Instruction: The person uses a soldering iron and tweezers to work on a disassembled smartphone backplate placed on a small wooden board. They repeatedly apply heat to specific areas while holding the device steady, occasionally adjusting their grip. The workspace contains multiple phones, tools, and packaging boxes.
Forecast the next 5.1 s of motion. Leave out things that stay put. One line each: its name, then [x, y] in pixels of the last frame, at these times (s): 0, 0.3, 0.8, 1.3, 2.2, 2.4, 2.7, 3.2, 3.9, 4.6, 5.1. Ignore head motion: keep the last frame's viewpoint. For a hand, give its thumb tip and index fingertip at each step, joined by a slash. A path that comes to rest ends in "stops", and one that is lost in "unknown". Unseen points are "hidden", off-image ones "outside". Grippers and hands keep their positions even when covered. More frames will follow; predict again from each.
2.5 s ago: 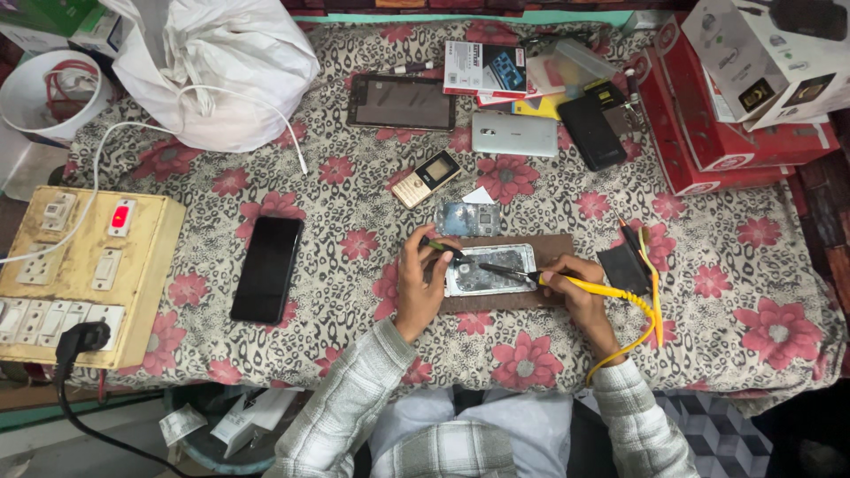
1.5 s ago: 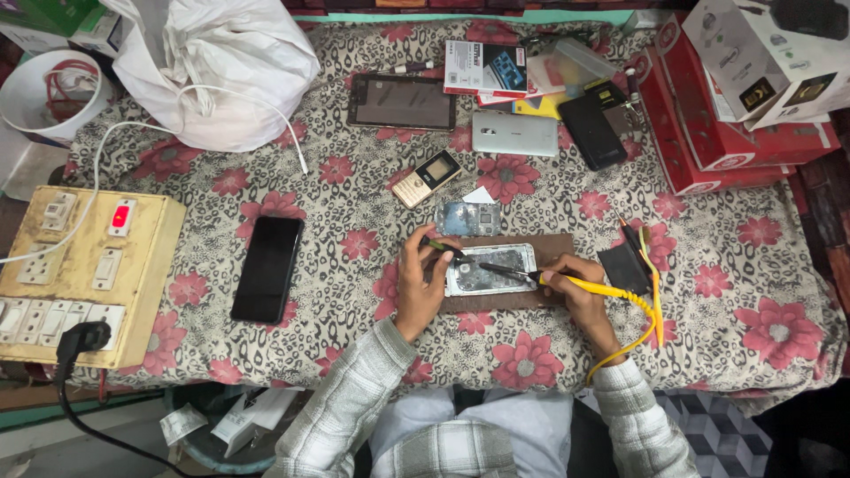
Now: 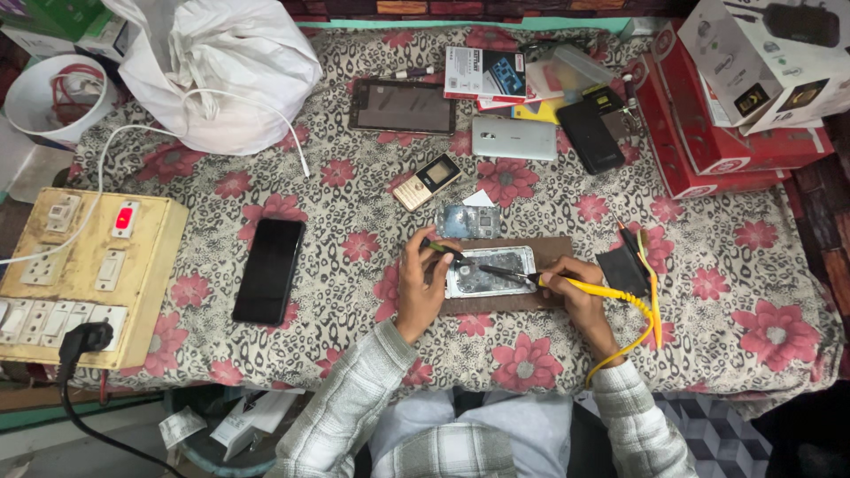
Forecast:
small black and green hand tool: [444, 248] [444, 250] [445, 251] [448, 254] [448, 254] [449, 255] [449, 255] [449, 255] [449, 257] [406, 245] hidden
left hand: [451, 256]/[434, 229] [451, 257]/[434, 229] [452, 258]/[435, 232] [454, 262]/[441, 233] [455, 263]/[440, 234] [456, 262]/[440, 233] [456, 262]/[440, 233] [455, 263]/[440, 233] [456, 264]/[441, 233] [414, 248]/[420, 216] [303, 269]/[254, 254]

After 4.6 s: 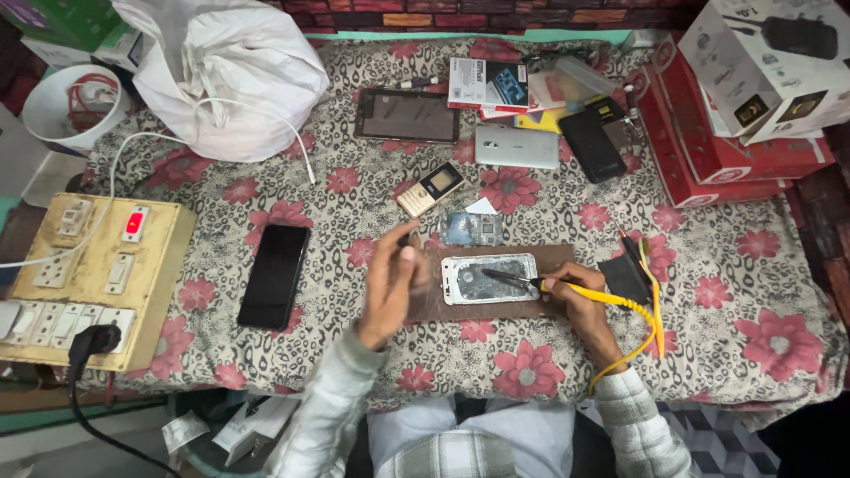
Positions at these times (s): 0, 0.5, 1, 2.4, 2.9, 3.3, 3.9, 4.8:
small black and green hand tool: [406, 248] hidden hidden [370, 235] [451, 255] [445, 257] stops
left hand: [414, 251]/[421, 219] [305, 272]/[257, 257] [301, 275]/[251, 254] [370, 237]/[380, 233] [448, 256]/[454, 250] [440, 259]/[451, 256] stops

